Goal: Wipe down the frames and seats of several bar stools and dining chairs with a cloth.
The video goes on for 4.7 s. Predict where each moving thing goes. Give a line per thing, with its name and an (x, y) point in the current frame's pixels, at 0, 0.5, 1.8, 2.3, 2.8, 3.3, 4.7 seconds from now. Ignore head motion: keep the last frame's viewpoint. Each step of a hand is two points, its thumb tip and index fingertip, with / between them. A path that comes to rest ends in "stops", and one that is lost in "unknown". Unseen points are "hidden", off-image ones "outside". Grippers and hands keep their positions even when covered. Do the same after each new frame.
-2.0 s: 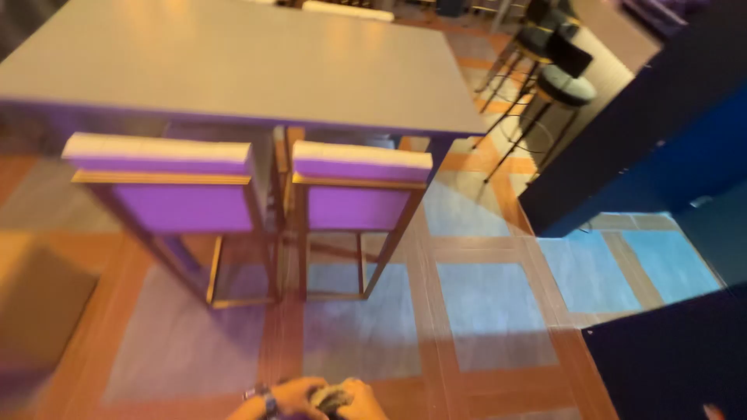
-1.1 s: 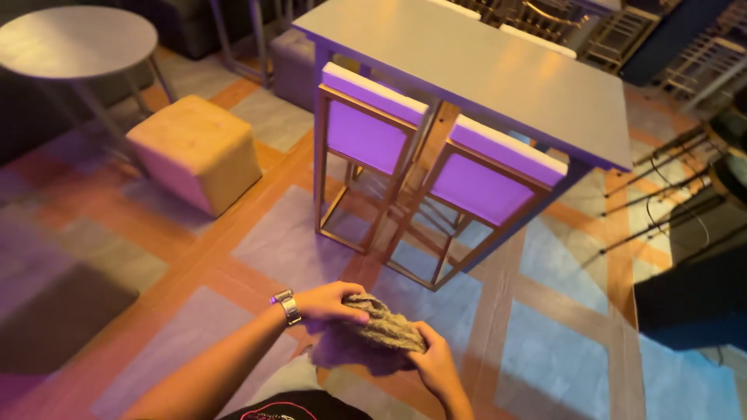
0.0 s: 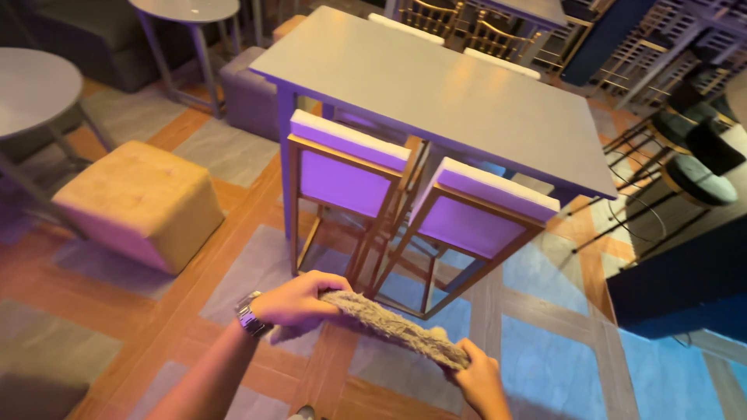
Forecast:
beige cleaning cloth: (391, 329) (491, 387) (669, 314) (658, 272) (670, 213) (633, 177) (559, 33)
left hand: (345, 312)/(353, 306) (440, 314)/(430, 303) (714, 301)/(707, 302) (711, 232)/(707, 239) (695, 183)/(688, 187) (666, 155)/(658, 158) (528, 37)/(525, 38)
right hand: (444, 360)/(455, 356) outside (667, 324)/(671, 317) (643, 273)/(616, 267) (671, 220)/(651, 225) (633, 176)/(612, 178) (557, 35)/(556, 31)

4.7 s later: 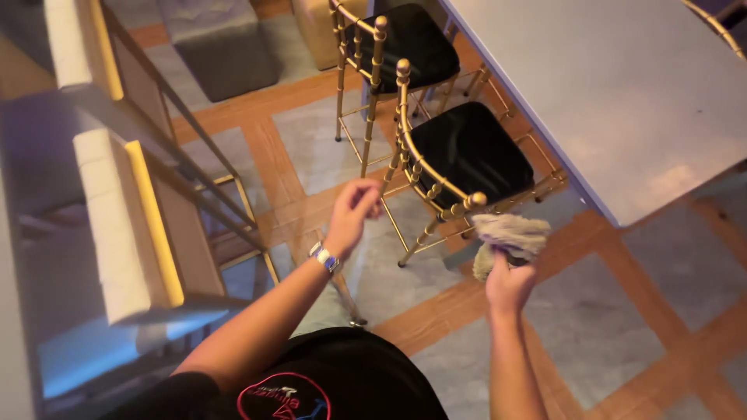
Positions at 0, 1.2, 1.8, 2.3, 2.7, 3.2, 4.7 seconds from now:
beige cleaning cloth: (509, 239) (409, 113) (401, 57) (401, 80) (412, 76) (412, 90) (415, 122)
left hand: (373, 193)/(377, 189) (425, 57)/(419, 75) (406, 52)/(412, 42) (396, 60)/(398, 64) (414, 81)/(422, 73) (417, 68)/(414, 71) (410, 108)/(415, 108)
right hand: (496, 242)/(509, 229) (412, 104)/(421, 105) (395, 56)/(412, 34) (391, 90)/(418, 88) (397, 90)/(403, 81) (405, 101)/(415, 100) (422, 106)/(419, 113)

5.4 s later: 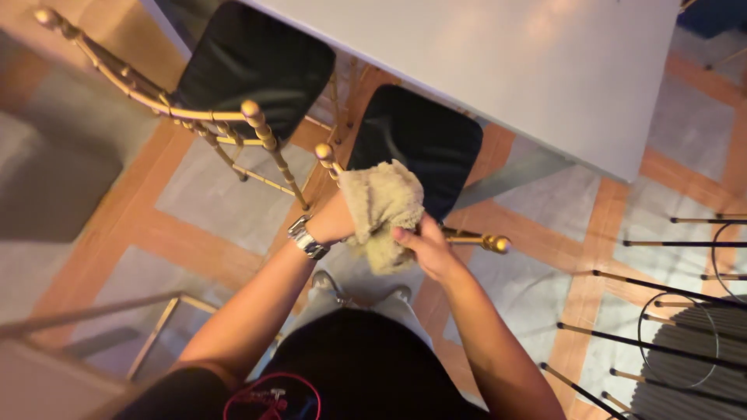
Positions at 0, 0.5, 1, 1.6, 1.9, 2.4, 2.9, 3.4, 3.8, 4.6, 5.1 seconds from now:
beige cleaning cloth: (383, 210) (566, 243) (432, 229) hidden hidden hidden (479, 285) (482, 249) (500, 223) (447, 318) (441, 329)
gold bar stool with black seat: (414, 152) (414, 152) (414, 152) (414, 152) (414, 152) (414, 152) (414, 152) (414, 152) (424, 155) (398, 222) (393, 242)
left hand: (395, 212)/(404, 188) (508, 220)/(527, 220) (546, 238)/(557, 229) (566, 248)/(557, 215) (561, 248)/(555, 218) (558, 242)/(553, 217) (548, 237)/(539, 228) (447, 205)/(437, 201) (354, 149)/(315, 133) (282, 238)/(267, 235) (348, 322)/(335, 321)
right hand: (410, 223)/(401, 198) (568, 259)/(593, 231) (472, 226)/(476, 215) (521, 241)/(503, 222) (480, 243)/(467, 224) (508, 224)/(502, 207) (494, 233)/(465, 232) (492, 239)/(484, 226) (472, 246)/(487, 226) (452, 350)/(443, 327) (447, 356)/(439, 335)

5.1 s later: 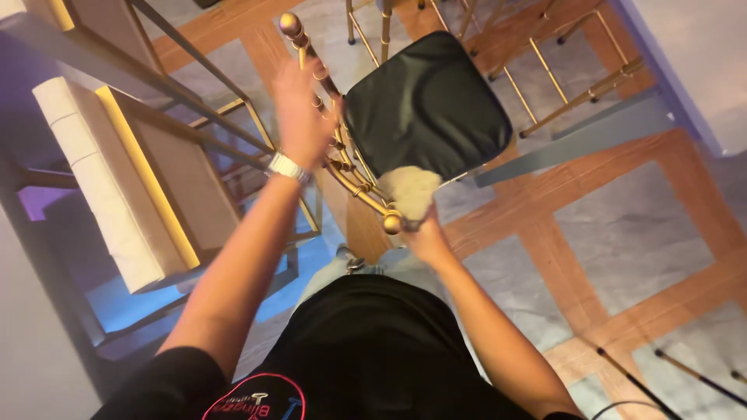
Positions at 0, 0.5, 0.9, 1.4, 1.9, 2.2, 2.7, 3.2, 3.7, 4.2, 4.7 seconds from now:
beige cleaning cloth: (409, 192) (411, 208) (487, 170) (488, 76) (413, 58) (380, 65) (435, 33) (468, 49) (505, 153) (422, 203) (442, 194)
left hand: (333, 93)/(322, 67) (396, 151)/(396, 144) (390, 148)/(388, 136) (370, 124)/(359, 103) (358, 111)/(339, 93) (353, 111)/(336, 97) (332, 123)/(334, 108) (333, 126)/(334, 107) (342, 122)/(347, 106) (356, 126)/(364, 111) (356, 131)/(363, 120)
right hand: (396, 219)/(403, 196) (448, 195)/(418, 189) (518, 140)/(485, 158) (476, 61)/(474, 81) (412, 35)/(418, 46) (361, 34)/(369, 45) (387, 36)/(393, 45) (475, 58)/(461, 78) (512, 127)/(500, 136) (431, 188)/(415, 188) (466, 166)/(446, 162)

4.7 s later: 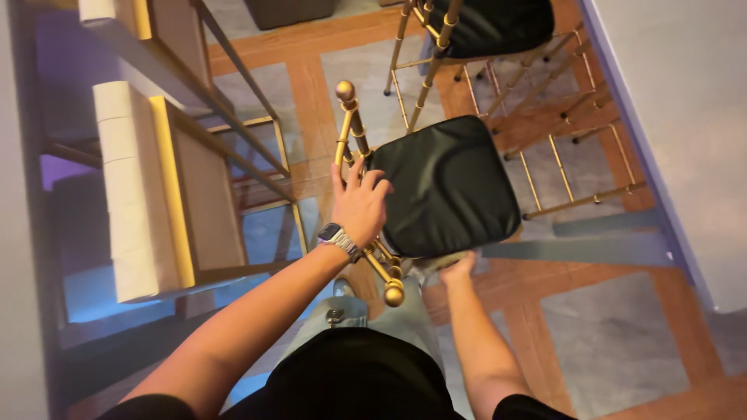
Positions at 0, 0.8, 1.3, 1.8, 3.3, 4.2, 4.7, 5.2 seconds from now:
beige cleaning cloth: (441, 264) (488, 141) (489, 149) (519, 227) (391, 208) (342, 157) (349, 154) (408, 146)
gold bar stool with black seat: (441, 189) (441, 189) (441, 189) (441, 189) (441, 189) (445, 190) (449, 194) (486, 186)
left hand: (379, 199)/(388, 191) (374, 194)/(380, 182) (375, 192)/(381, 179) (379, 195)/(387, 185) (372, 180)/(403, 192) (365, 119)/(358, 90) (369, 114)/(365, 109) (424, 108)/(423, 99)
right hand: (470, 244)/(451, 234) (491, 142)/(486, 151) (492, 157)/(488, 160) (513, 224)/(501, 221) (401, 221)/(390, 207) (426, 265)/(414, 271) (397, 258)/(403, 268) (438, 259)/(442, 268)

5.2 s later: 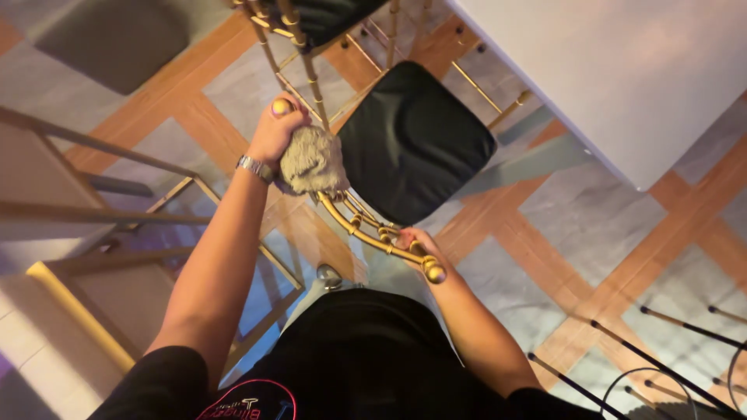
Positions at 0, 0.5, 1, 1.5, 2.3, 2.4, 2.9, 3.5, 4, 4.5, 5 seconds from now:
beige cleaning cloth: (310, 161) (355, 99) (362, 97) (346, 204) (253, 163) (237, 133) outside outside outside outside outside
gold bar stool with black seat: (412, 145) (431, 113) (435, 111) (448, 95) stops
left hand: (305, 117)/(298, 110) (352, 53)/(344, 46) (357, 51)/(349, 39) (335, 166)/(349, 178) (247, 126)/(244, 119) (228, 112)/(221, 107) outside outside outside outside outside
right hand: (404, 235)/(411, 241) (427, 185)/(430, 190) (451, 189)/(444, 186) (391, 211)/(385, 212) (249, 139)/(254, 128) (235, 131)/(242, 117) outside outside outside outside outside

